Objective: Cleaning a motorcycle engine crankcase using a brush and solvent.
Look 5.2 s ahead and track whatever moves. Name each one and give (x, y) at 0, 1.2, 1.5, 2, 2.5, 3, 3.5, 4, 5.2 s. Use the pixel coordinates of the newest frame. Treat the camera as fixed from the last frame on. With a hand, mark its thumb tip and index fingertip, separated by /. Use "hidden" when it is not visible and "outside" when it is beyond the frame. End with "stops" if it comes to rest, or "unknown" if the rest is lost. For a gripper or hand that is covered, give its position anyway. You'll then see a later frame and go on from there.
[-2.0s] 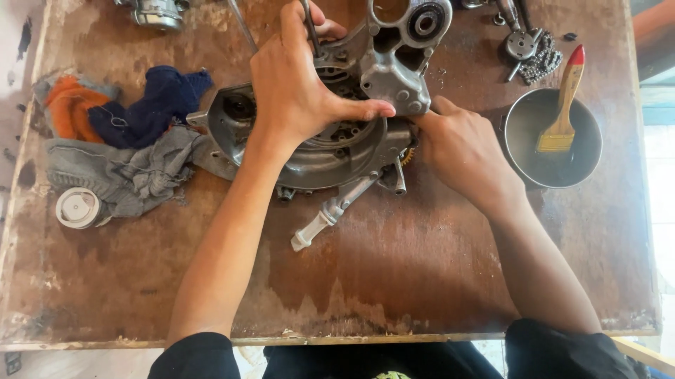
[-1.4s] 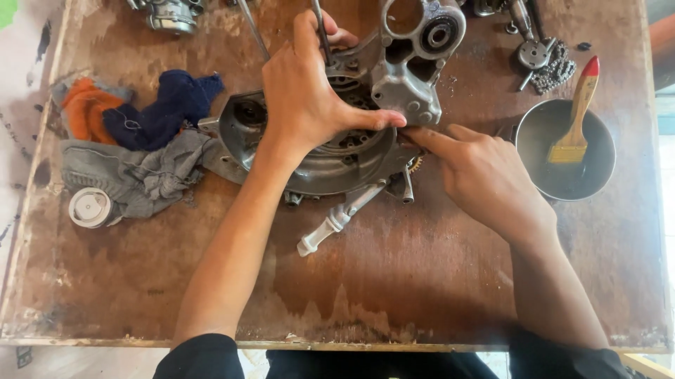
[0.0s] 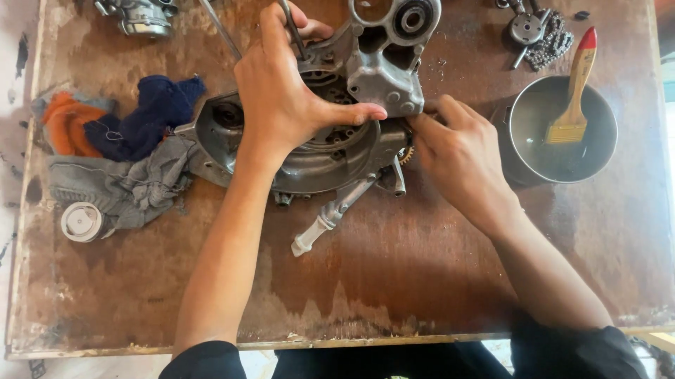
folded brown sandpaper: (411, 126) (391, 134) (391, 155) (564, 129) (558, 131) (536, 140) (518, 154) (424, 158) (399, 165)
left hand: (379, 116)/(295, 30) (380, 112)/(296, 27) (378, 113)/(296, 25) (372, 114)/(297, 34) (371, 111)/(302, 32) (365, 110)/(294, 33) (378, 110)/(307, 27) (381, 109)/(312, 23) (389, 120)/(300, 28)
right hand: (423, 130)/(419, 115) (421, 146)/(394, 123) (423, 163)/(394, 144) (555, 129)/(564, 109) (573, 120)/(578, 119) (529, 149)/(546, 139) (515, 153)/(518, 136) (416, 163)/(425, 121) (390, 153)/(386, 131)

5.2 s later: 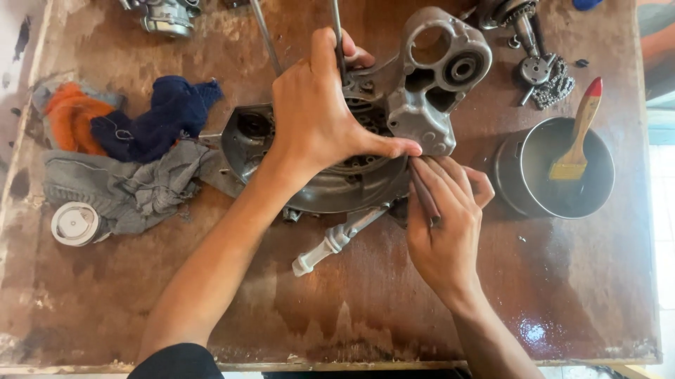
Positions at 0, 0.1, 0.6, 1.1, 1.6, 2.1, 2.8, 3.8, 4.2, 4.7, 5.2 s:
folded brown sandpaper: (424, 193) (428, 184) (426, 191) (425, 184) (426, 198) (424, 179) (429, 196) (434, 200) (420, 182) (432, 216) (553, 175)
right hand: (416, 180)/(414, 159) (417, 177)/(414, 157) (419, 185)/(418, 158) (417, 184)/(419, 158) (420, 189)/(422, 157) (419, 181)/(421, 155) (420, 188)/(421, 159) (426, 201)/(421, 164) (419, 192)/(420, 164) (434, 210)/(428, 178) (549, 172)/(556, 165)

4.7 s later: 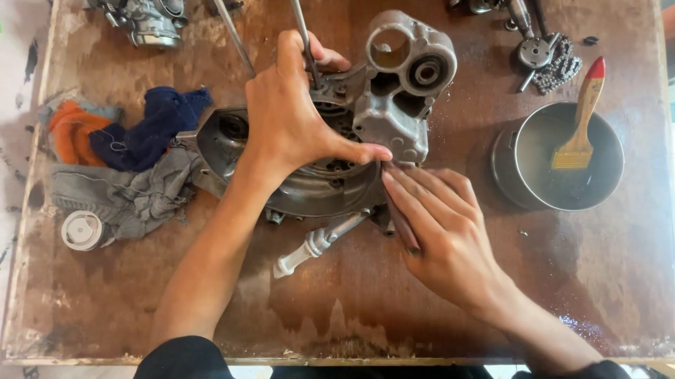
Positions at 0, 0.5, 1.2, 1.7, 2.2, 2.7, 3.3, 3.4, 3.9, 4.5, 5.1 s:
folded brown sandpaper: (401, 216) (544, 166) (574, 150) (454, 203) (399, 193) (399, 189) (399, 186) (404, 197) (398, 192) (400, 186) (403, 195)
left hand: (390, 148)/(311, 56) (376, 142)/(310, 61) (384, 139)/(317, 53) (384, 143)/(317, 53) (387, 142)/(315, 56) (384, 141)/(310, 51) (389, 139)/(310, 50) (391, 140)/(311, 51) (388, 140)/(313, 50) (380, 137)/(317, 47) (386, 141)/(316, 48)
right hand: (404, 210)/(394, 178) (539, 164)/(547, 155) (562, 158)/(581, 144) (446, 192)/(451, 174) (390, 183)/(393, 157) (390, 179)/(390, 160) (390, 176)/(389, 159) (392, 180)/(391, 158) (390, 179)/(390, 159) (392, 177)/(391, 154) (392, 183)/(391, 158)

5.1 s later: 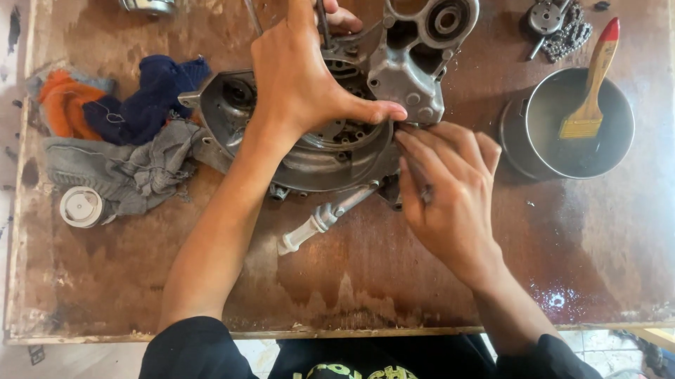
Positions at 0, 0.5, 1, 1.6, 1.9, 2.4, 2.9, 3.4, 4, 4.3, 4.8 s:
folded brown sandpaper: (416, 169) (407, 162) (465, 150) (404, 154) (405, 159) (432, 164) (400, 185) (401, 160) (410, 186) (408, 183) (439, 198)
left hand: (399, 111)/(326, 3) (393, 112)/(329, 8) (394, 112)/(322, 4) (399, 112)/(324, 1) (397, 111)/(322, 0) (396, 113)/outside (398, 114)/(326, 6) (400, 109)/(331, 11) (399, 112)/(324, 9) (400, 111)/(322, 6) (395, 110)/(321, 17)
right hand: (405, 157)/(404, 129) (401, 158)/(399, 130) (443, 154)/(432, 128) (406, 160)/(400, 130) (404, 163)/(398, 130) (424, 169)/(418, 138) (386, 172)/(398, 136) (385, 156)/(396, 131) (391, 168)/(394, 137) (391, 165)/(395, 136) (425, 188)/(413, 163)

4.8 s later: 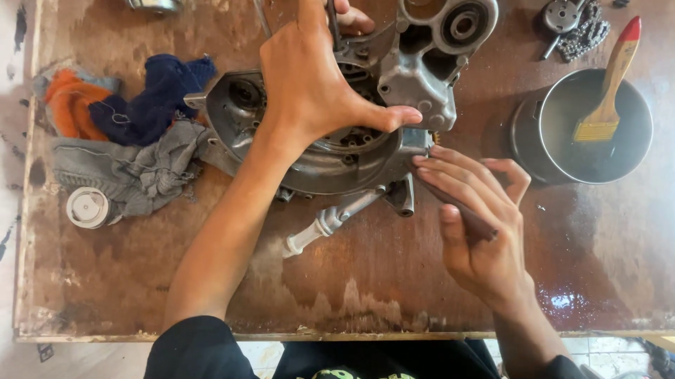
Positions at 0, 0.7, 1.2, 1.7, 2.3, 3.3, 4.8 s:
folded brown sandpaper: (457, 204) (486, 164) (560, 166) (557, 135) (579, 111) (562, 119) (578, 126)
left hand: (411, 109)/(337, 9) (411, 116)/(345, 9) (411, 115)/(351, 12) (412, 110)/outside (411, 109)/(347, 6) stops
right hand: (442, 193)/(429, 166) (463, 167)/(492, 143) (552, 155)/(539, 134) (556, 145)/(562, 127) (562, 132)/(584, 106) (552, 121)/(567, 115) (570, 132)/(572, 110)

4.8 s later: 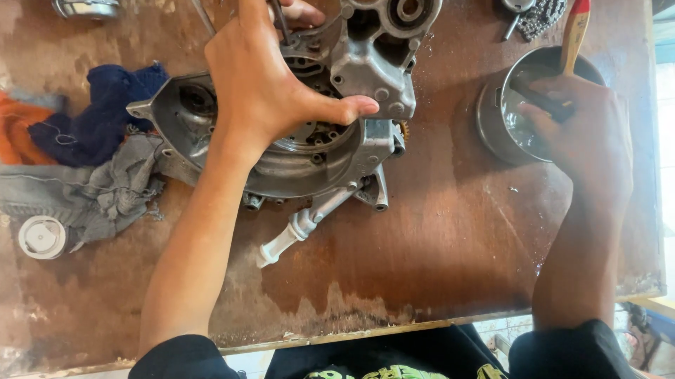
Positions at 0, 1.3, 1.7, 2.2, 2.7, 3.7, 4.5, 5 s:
folded brown sandpaper: (541, 100) (566, 102) (580, 119) (616, 109) (504, 143) (407, 155) (413, 162) (406, 153)
left hand: (368, 104)/outside (365, 109)/(292, 15) (367, 111)/(298, 19) (368, 109)/(302, 27) (362, 109)/(295, 30) (380, 93)/(286, 8) (387, 90)/outside (384, 96)/(279, 8)
right hand: (534, 108)/(533, 85) (575, 115)/(591, 118) (591, 105)/(594, 111) (581, 107)/(599, 115) (495, 141)/(518, 135) (392, 153)/(400, 116) (393, 143)/(390, 122) (387, 145)/(385, 124)

